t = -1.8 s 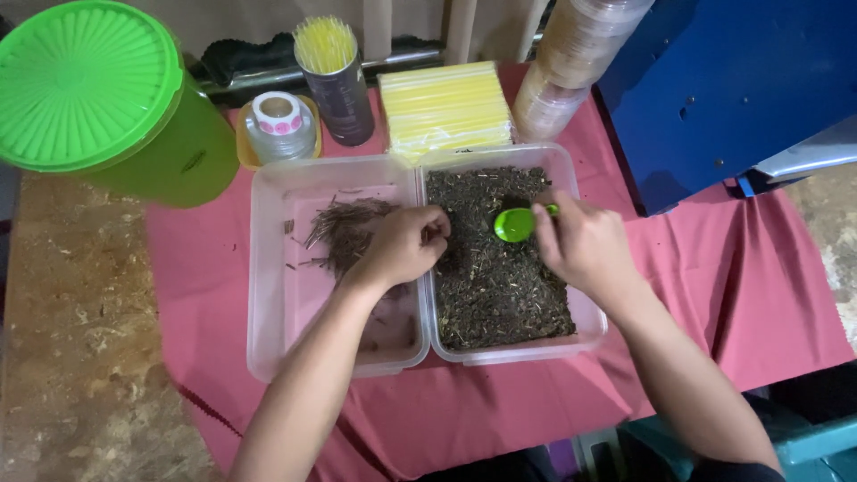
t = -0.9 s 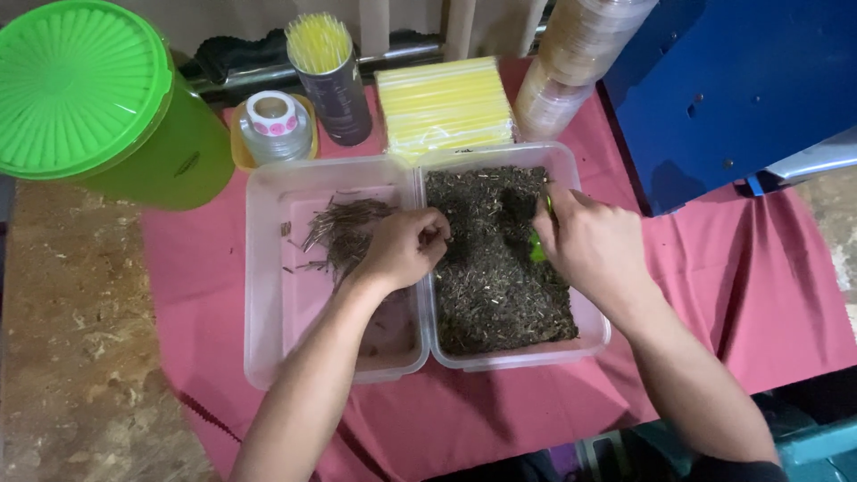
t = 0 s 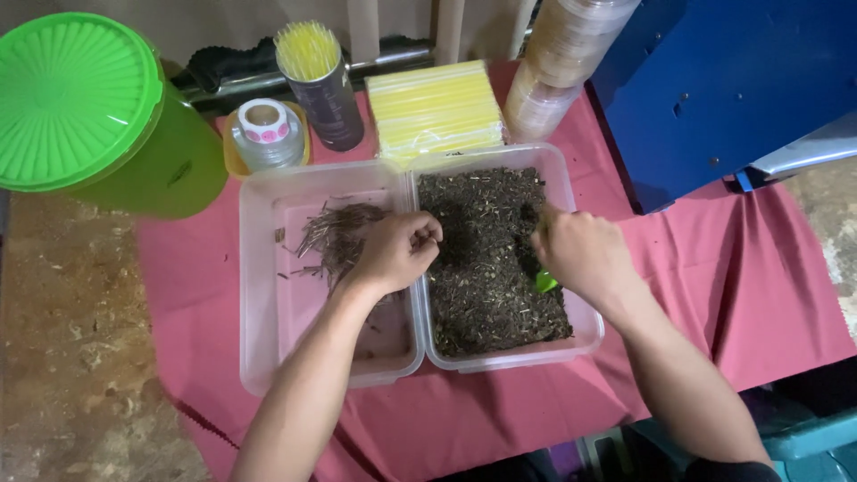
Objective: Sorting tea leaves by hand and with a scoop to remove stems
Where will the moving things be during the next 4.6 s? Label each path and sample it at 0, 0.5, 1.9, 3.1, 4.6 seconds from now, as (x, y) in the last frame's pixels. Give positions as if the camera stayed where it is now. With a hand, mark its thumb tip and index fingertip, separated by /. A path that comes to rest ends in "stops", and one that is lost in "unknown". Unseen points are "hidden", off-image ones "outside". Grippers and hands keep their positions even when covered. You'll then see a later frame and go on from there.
green plastic scoop: (546, 277) (506, 231) (505, 213) (540, 274) (470, 245)
right hand: (536, 232)/(552, 241) (512, 201)/(521, 202) (514, 204)/(517, 200) (548, 239)/(558, 243) (484, 217)/(481, 221)

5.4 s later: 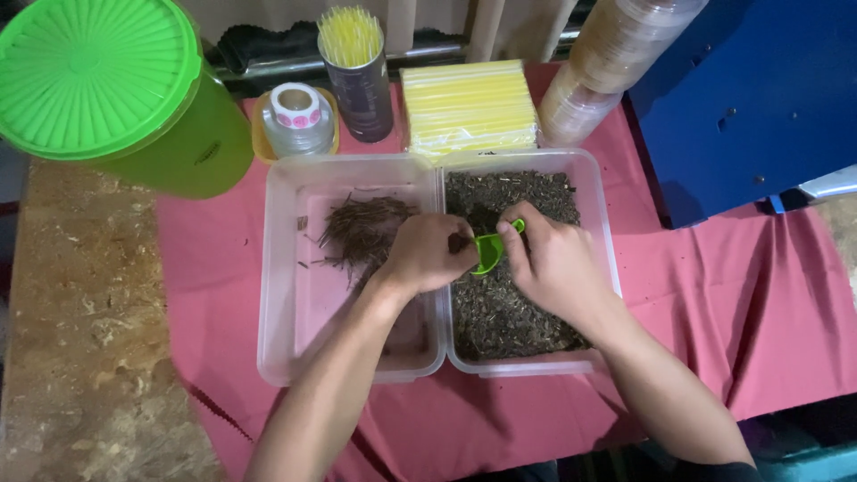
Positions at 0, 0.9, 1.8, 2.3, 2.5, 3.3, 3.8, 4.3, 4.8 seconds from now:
green plastic scoop: (491, 249) (514, 238) (554, 233) (547, 254) (546, 249) (548, 214) (586, 241) (559, 248) (552, 240)
left hand: (480, 249)/(472, 246) (469, 229)/(476, 228) (460, 257)/(461, 248) (457, 247)/(453, 242) stops
right hand: (507, 229)/(506, 230) (531, 238)/(524, 234) (570, 227)/(562, 216) (557, 232)/(559, 232) (555, 224)/(558, 226) (564, 208)/(556, 201) (596, 210)/(598, 211) (566, 229)/(575, 231) (558, 222)/(571, 229)

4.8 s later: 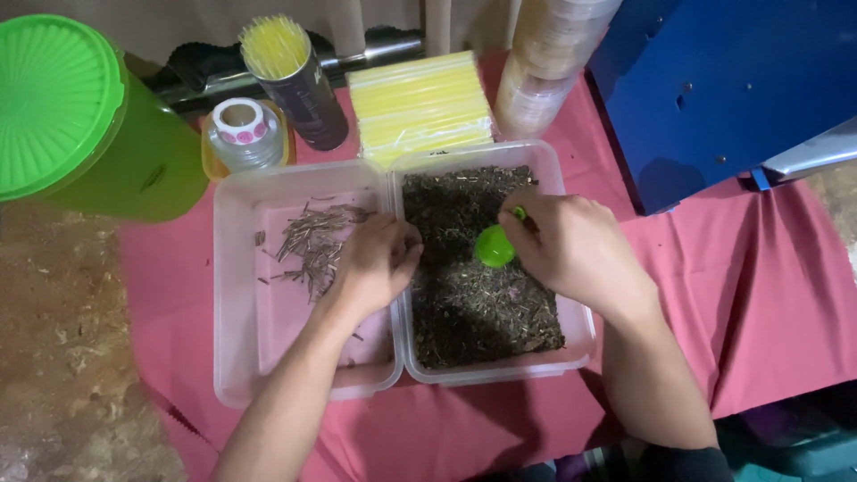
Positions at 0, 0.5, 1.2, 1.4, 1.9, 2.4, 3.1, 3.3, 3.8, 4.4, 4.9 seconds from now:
green plastic scoop: (497, 242) (524, 291) (507, 319) (506, 322) (486, 285) (491, 232) (479, 191) (465, 228) (494, 190) (515, 189) (487, 244)
left hand: (417, 255)/(414, 248) (420, 247)/(416, 246) (420, 243)/(416, 247) (422, 245)/(416, 246) (417, 242)/(416, 245) (418, 245)/(413, 239) (416, 237)/(420, 213) (415, 241)/(418, 218) (425, 244)/(427, 230) (422, 239)/(424, 230) (428, 242)/(421, 232)
right hand: (500, 223)/(518, 229) (518, 265)/(522, 269) (491, 291)/(500, 301) (497, 304)/(500, 316) (487, 257)/(489, 276) (488, 190)/(497, 219) (496, 184)/(486, 181) (482, 211)/(471, 207) (509, 182)/(499, 174) (536, 178)/(523, 172) (497, 221)/(492, 231)

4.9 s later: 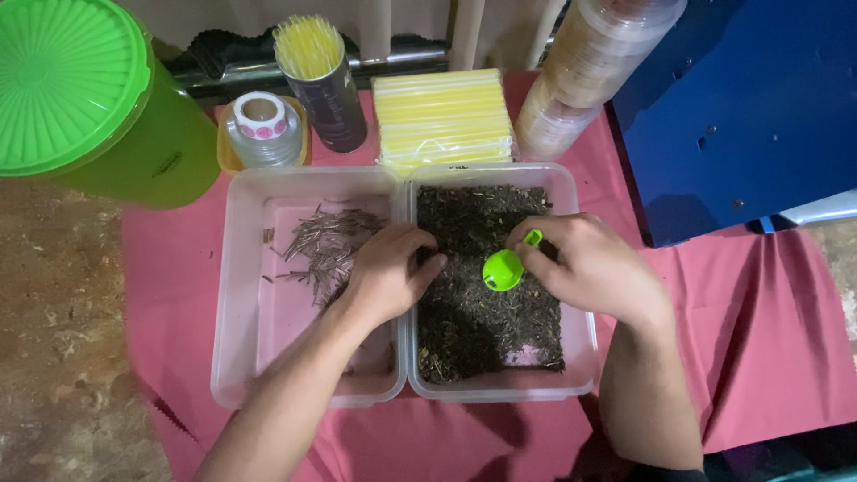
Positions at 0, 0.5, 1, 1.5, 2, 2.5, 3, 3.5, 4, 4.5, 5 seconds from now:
green plastic scoop: (506, 266) (491, 270) (490, 263) (489, 252) (501, 249) (507, 250) (504, 250) (459, 266) (463, 254) (476, 243) (482, 248)
left hand: (442, 257)/(436, 245) (448, 271)/(435, 244) (463, 268)/(447, 268) (456, 263)/(453, 261) (453, 264)/(452, 260) (452, 260)/(459, 258) (370, 281)/(365, 277) (407, 275)/(418, 259) (428, 297)/(423, 287) (443, 275)/(435, 275) (427, 265)/(425, 264)
right hand: (519, 245)/(512, 254) (503, 240)/(503, 257) (514, 239)/(500, 237) (508, 237)/(499, 224) (517, 241)/(507, 227) (525, 242)/(511, 233) (527, 240)/(510, 226) (471, 273)/(454, 262) (474, 263)/(464, 252) (491, 252)/(478, 240) (495, 249)/(485, 239)

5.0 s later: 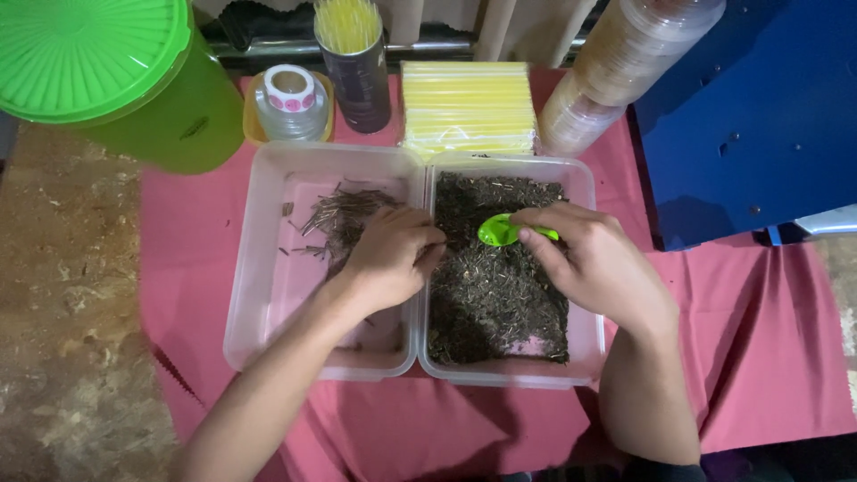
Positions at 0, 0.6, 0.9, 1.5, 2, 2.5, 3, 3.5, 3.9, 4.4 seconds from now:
green plastic scoop: (505, 230) (495, 272) (485, 297) (455, 339) (462, 299) (495, 256) (537, 239) (533, 218) (531, 219) (524, 211)
left hand: (443, 248)/(440, 247) (439, 256)/(442, 247) (438, 262)/(437, 249) (438, 245)/(423, 255) (434, 246)/(431, 244) (434, 243)/(439, 238) (434, 244)/(440, 241) (438, 255)/(441, 241) (443, 276)/(448, 257) (453, 275)/(449, 274)
right hand: (518, 232)/(508, 222) (500, 272)/(483, 270) (493, 294)/(488, 299) (464, 329)/(457, 339) (480, 296)/(472, 299) (520, 254)/(508, 256) (574, 234)/(560, 228) (568, 230)/(567, 211) (540, 223)/(546, 209) (535, 213)/(538, 201)

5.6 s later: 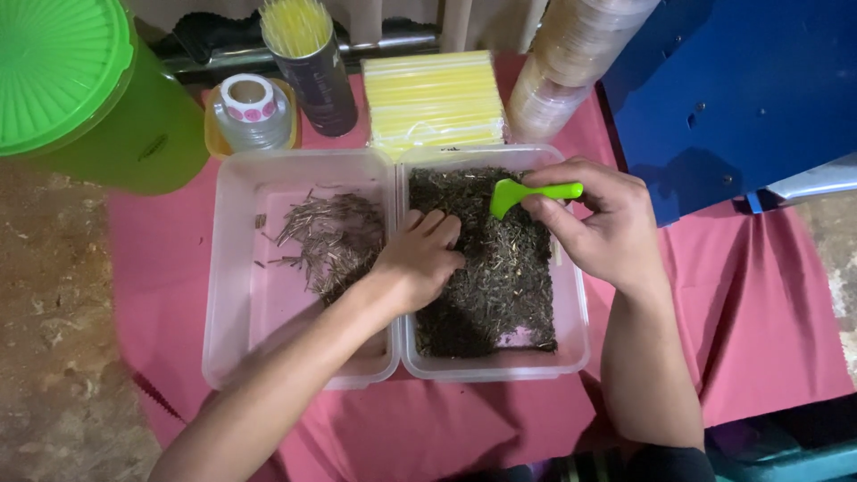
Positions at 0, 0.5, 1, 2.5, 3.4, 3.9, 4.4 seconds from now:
green plastic scoop: (516, 194) (517, 197) (515, 206) (502, 195) (544, 230) (546, 250) (541, 236)
left hand: (459, 261)/(445, 272) (456, 258)/(438, 270) (464, 251)/(454, 251) (379, 257)/(379, 250) (452, 238)/(450, 231) (447, 226)/(441, 226) (446, 227)/(437, 230)
right hand: (522, 195)/(521, 178) (525, 200)/(523, 184) (517, 211)/(520, 195) (519, 184)/(512, 180) (559, 202)/(565, 203) (557, 209)/(560, 216) (560, 193)/(562, 202)

